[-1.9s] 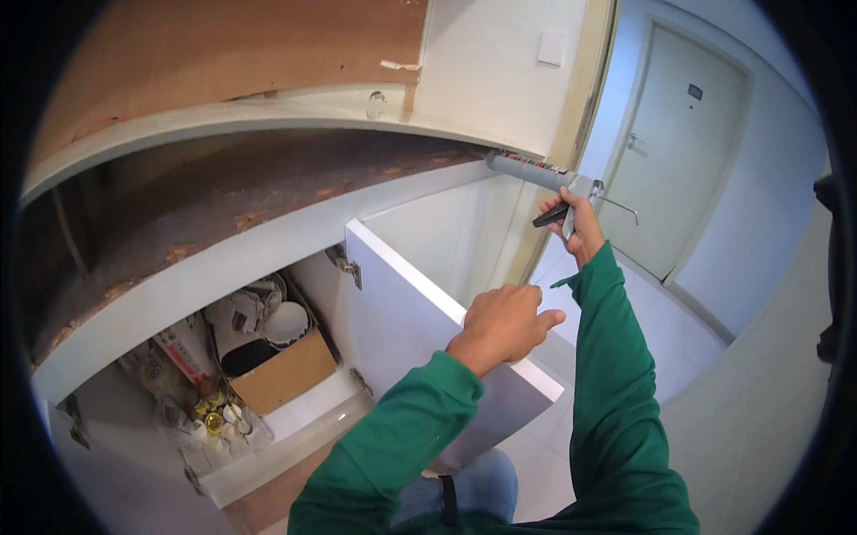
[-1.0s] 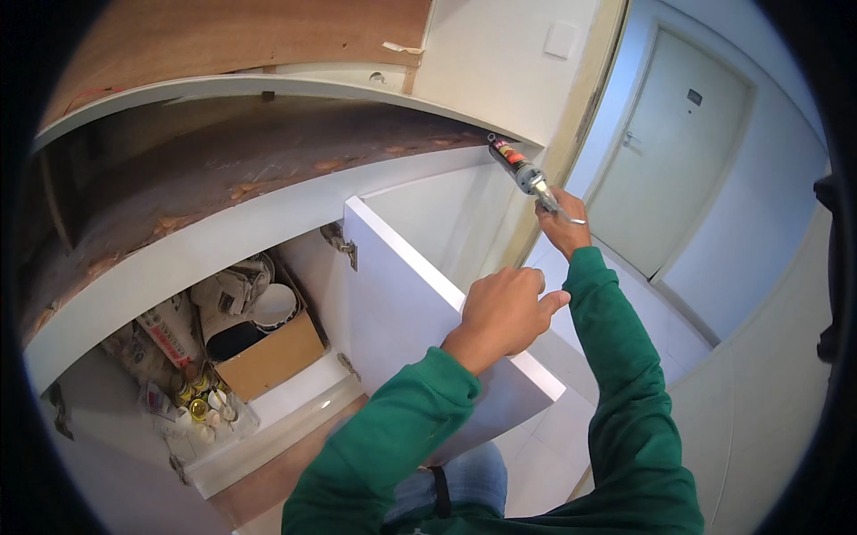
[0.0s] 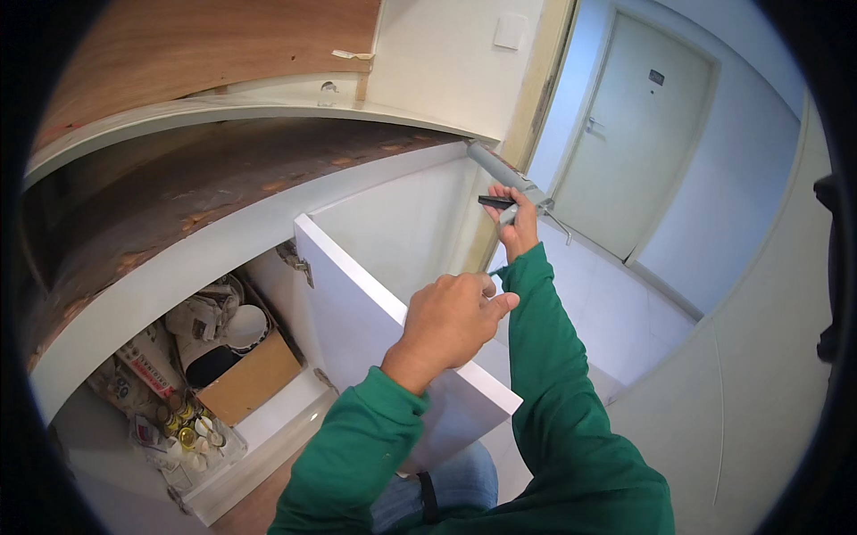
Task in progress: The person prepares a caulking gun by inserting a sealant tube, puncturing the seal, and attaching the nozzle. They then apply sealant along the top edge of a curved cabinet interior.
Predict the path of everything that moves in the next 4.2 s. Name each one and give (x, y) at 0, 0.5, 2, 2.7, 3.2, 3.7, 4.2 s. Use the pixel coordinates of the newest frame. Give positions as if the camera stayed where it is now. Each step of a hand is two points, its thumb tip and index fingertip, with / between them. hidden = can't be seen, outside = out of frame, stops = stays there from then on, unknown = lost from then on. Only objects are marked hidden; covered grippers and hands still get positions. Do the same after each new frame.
left hand: (511, 298)/(488, 305) (510, 299)/(487, 307) (500, 297)/(471, 308) (501, 300)/(470, 313) (496, 299)/(462, 309) (499, 298)/(461, 312) (486, 296)/(464, 298)
right hand: (511, 188)/(505, 187) (510, 179)/(504, 183) (506, 186)/(504, 190) (500, 186)/(494, 184) (513, 183)/(512, 188) (505, 184)/(500, 187) (500, 212)/(493, 213)

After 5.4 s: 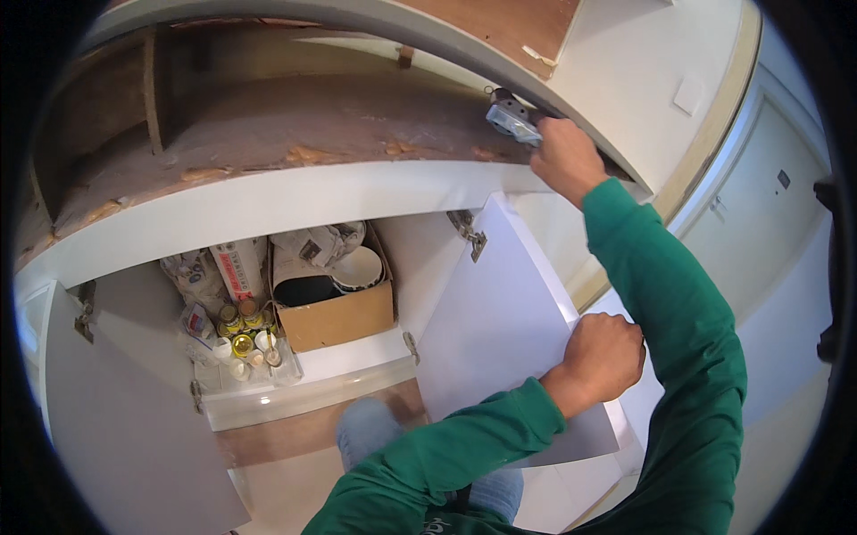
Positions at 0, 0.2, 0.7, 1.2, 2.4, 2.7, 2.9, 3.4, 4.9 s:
grey caulking gun with sealant tube: (514, 118) (457, 96) (313, 56) (236, 43) hidden hidden hidden hidden hidden
left hand: (634, 348)/(619, 354) (631, 348)/(628, 335) (455, 390)/(446, 360) (301, 465)/(282, 504) (311, 487)/(296, 513) (316, 479)/(295, 512) (315, 474)/(297, 512) stops
right hand: (541, 152)/(539, 137) (485, 130)/(487, 113) (335, 70)/(335, 56) (233, 65)/(240, 67) (242, 41)/(241, 48) (239, 43)/(239, 50) (237, 45)/(238, 52) (238, 49)/(240, 57) (239, 56)/(245, 66)

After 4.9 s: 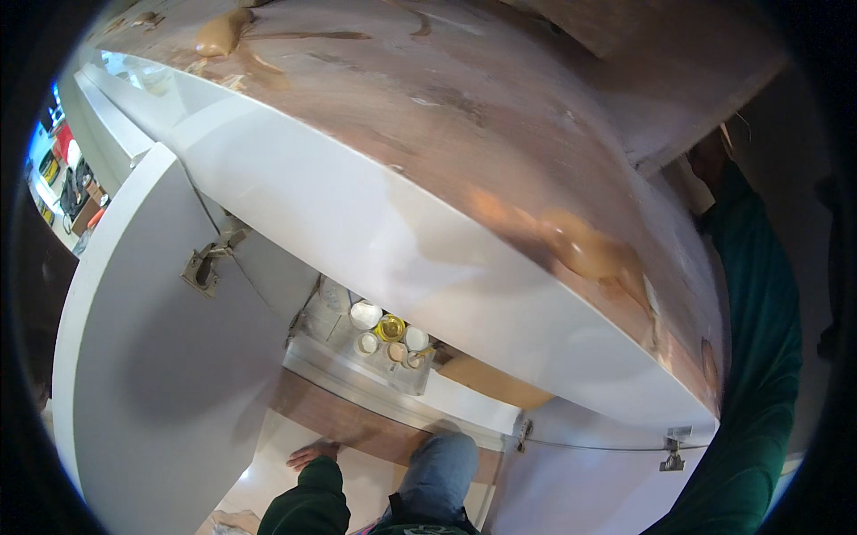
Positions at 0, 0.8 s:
right hand: (690, 102)/(681, 114) (686, 122)/(683, 129)

